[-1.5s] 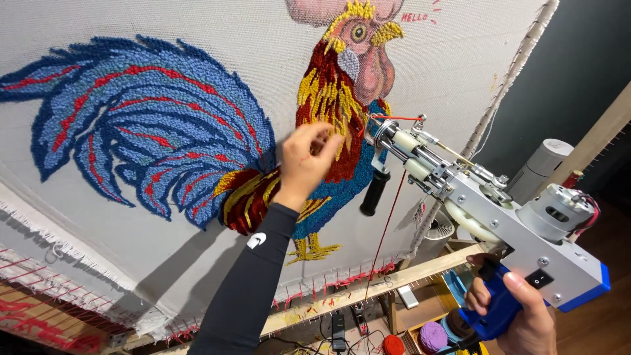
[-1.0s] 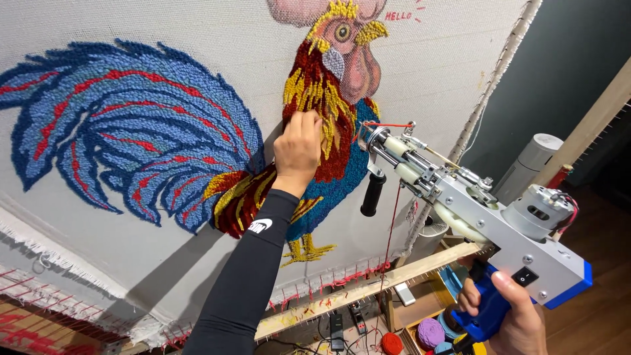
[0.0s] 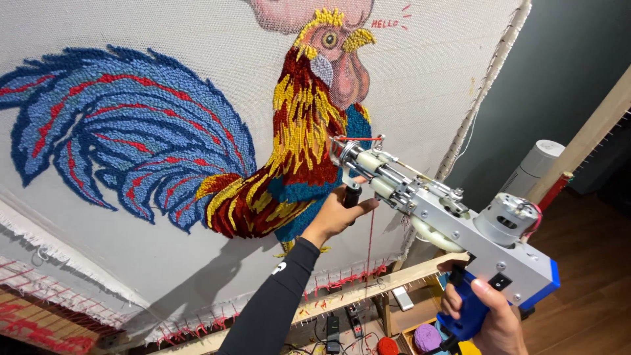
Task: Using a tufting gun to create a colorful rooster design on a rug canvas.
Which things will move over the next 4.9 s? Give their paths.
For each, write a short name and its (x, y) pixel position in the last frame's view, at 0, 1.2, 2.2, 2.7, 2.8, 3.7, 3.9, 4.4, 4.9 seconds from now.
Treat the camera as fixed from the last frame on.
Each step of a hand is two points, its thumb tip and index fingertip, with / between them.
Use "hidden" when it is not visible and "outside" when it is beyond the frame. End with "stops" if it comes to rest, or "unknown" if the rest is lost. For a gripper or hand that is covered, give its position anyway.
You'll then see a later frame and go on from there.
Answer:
white and blue tufting gun: (458, 229) (445, 224) (439, 226) (438, 226) (438, 226) (431, 224) (430, 225) (430, 224) (439, 225)
red yarn strand: (372, 237) (357, 239) (356, 242) (357, 242) (358, 242) (352, 243) (352, 243) (352, 243) (357, 242)
left hand: (371, 202)/(368, 182) (368, 198)/(370, 203) (366, 203)/(365, 200) (365, 201)/(365, 201) (364, 201)/(365, 201) (360, 202)/(360, 202) (360, 202)/(360, 202) (361, 205)/(360, 204) (366, 207)/(365, 205)
right hand: (478, 283)/(449, 268) (464, 276)/(446, 258) (455, 270)/(440, 257) (456, 272)/(442, 252) (456, 272)/(442, 253) (450, 270)/(435, 249) (451, 271)/(432, 253) (450, 270)/(432, 250) (460, 275)/(432, 262)

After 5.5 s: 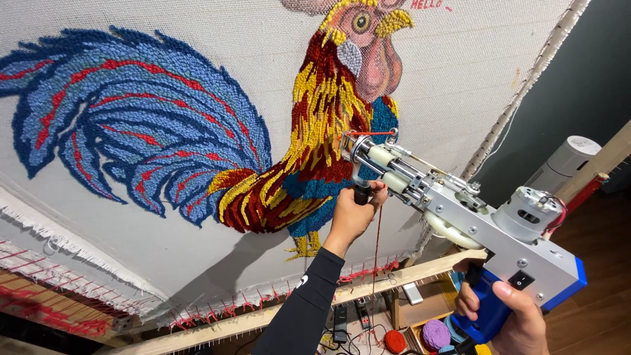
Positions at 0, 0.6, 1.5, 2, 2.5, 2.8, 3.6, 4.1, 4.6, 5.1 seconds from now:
white and blue tufting gun: (475, 219) (461, 221) (420, 209) (423, 204) (425, 202) (435, 204) (488, 209) (480, 209) (446, 200) (438, 189)
red yarn strand: (378, 242) (367, 243) (361, 228) (362, 221) (376, 219) (376, 218) (386, 231) (382, 233) (370, 230) (384, 222)
left hand: (386, 192)/(384, 191) (379, 197)/(377, 194) (364, 173)/(359, 178) (362, 175)/(366, 171) (368, 163)/(369, 156) (370, 170)/(369, 169) (396, 189)/(397, 186) (390, 185)/(392, 184) (373, 171)/(375, 173) (371, 157)/(371, 167)
right hand: (500, 285)/(471, 261) (484, 282)/(464, 252) (417, 254)/(406, 252) (417, 250)/(412, 246) (422, 250)/(418, 245) (433, 256)/(432, 238) (520, 276)/(499, 240) (508, 269)/(487, 249) (447, 253)/(443, 244) (439, 237)/(438, 243)

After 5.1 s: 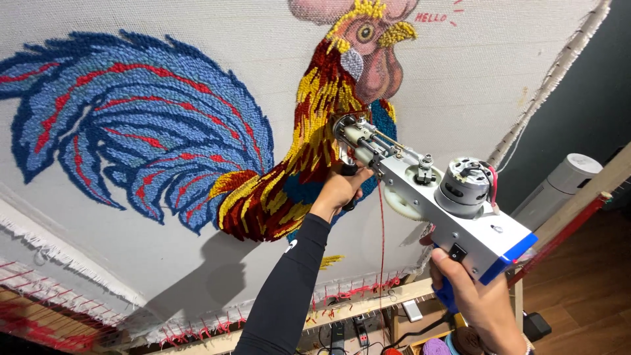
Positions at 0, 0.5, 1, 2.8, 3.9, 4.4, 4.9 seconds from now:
white and blue tufting gun: (436, 203) (427, 200) (466, 199) (227, 211) (329, 215) (430, 201) (491, 214)
red yarn strand: (383, 235) (374, 230) (378, 236) (363, 270) (277, 283) (340, 260) (383, 257)
left hand: (369, 171)/(370, 180) (368, 166)/(365, 179) (372, 189)/(383, 182) (173, 240)/(168, 249) (265, 226)/(265, 227) (343, 200)/(348, 197) (391, 205)/(394, 203)
right hand: (437, 251)/(436, 257) (434, 254)/(436, 239) (491, 252)/(471, 233) unknown

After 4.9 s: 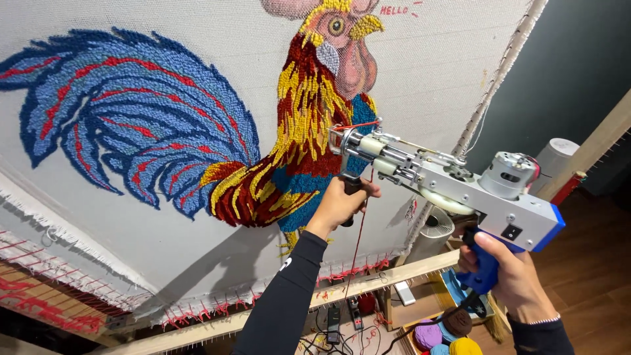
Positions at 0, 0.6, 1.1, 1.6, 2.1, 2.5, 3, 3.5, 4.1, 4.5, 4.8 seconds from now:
white and blue tufting gun: (458, 192) (450, 196) (442, 198) (382, 202) (380, 197) (382, 195) (381, 194) (376, 186) (380, 187) (430, 197) (458, 205)
red yarn strand: (359, 237) (352, 234) (349, 238) (336, 230) (330, 231) (336, 230) (330, 229) (332, 227) (337, 229) (342, 228) (362, 231)
left hand: (367, 188)/(370, 186) (377, 187)/(377, 185) (375, 186)/(372, 186) (345, 174)/(342, 179) (340, 166)/(335, 171) (343, 163)/(334, 168) (343, 165)/(338, 164) (340, 158)/(339, 167) (342, 155)/(337, 159) (363, 168)/(360, 172) (387, 182)/(386, 181)
right hand: (480, 236)/(462, 233) (466, 238)/(463, 240) (451, 239)/(447, 237) (375, 255)/(382, 249) (364, 250)/(371, 241) (373, 251)/(371, 237) (369, 243)/(378, 235) (370, 239)/(379, 228) (375, 241)/(383, 227) (436, 254)/(436, 235) (470, 255)/(461, 237)

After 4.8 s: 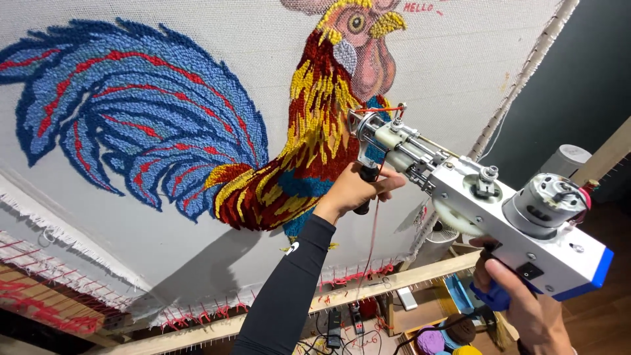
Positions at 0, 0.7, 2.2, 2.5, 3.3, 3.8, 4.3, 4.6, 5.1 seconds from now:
white and blue tufting gun: (477, 211) (466, 213) (392, 199) (398, 200) (392, 193) (392, 190) (426, 192) (471, 198) (479, 201)
red yarn strand: (374, 235) (373, 240) (347, 235) (350, 231) (345, 228) (356, 227) (349, 227) (369, 230) (373, 235)
left hand: (401, 184)/(399, 182) (383, 196)/(383, 200) (351, 164)/(352, 173) (354, 161)/(353, 168) (353, 161)/(352, 165) (345, 159)/(348, 157) (362, 163)/(358, 167) (388, 185)/(386, 181) (383, 185)/(388, 180)
right hand: (490, 264)/(478, 244) (480, 264)/(479, 264) (388, 256)/(396, 245) (392, 255)/(399, 245) (395, 251)/(404, 234) (394, 248)/(402, 234) (433, 253)/(436, 231) (488, 253)/(472, 234) (497, 255)/(472, 235)

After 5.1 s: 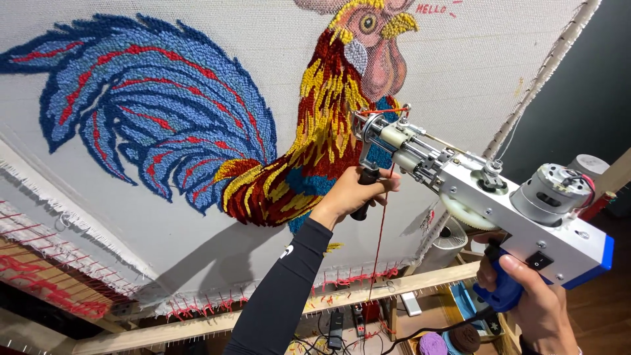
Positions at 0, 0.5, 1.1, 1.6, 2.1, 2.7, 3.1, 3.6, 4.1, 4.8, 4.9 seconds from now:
white and blue tufting gun: (488, 205) (481, 205) (462, 201) (408, 188) (414, 184) (493, 205) (510, 205) (522, 212) (517, 212) (514, 218) (514, 220)
red yarn strand: (381, 235) (371, 237) (366, 237) (352, 230) (368, 229) (368, 233) (396, 221) (406, 221) (403, 223) (408, 230) (409, 230)
left hand: (392, 186)/(397, 182) (387, 197)/(383, 201) (391, 188)/(388, 187) (364, 161)/(365, 167) (365, 158)/(366, 159) (395, 184)/(401, 183) (394, 174)/(392, 161) (342, 110)/(333, 108) (347, 132)/(338, 130) (344, 137)/(336, 129) (348, 139)/(339, 128)
right hand: (504, 259)/(480, 239) (496, 258)/(477, 244) (466, 249)/(465, 240) (409, 246)/(416, 231) (411, 237)/(419, 224) (509, 260)/(482, 240) (532, 265)/(496, 244) (543, 272)/(509, 258) (538, 273)/(514, 269) (538, 280)/(509, 265) (539, 281)/(504, 265)

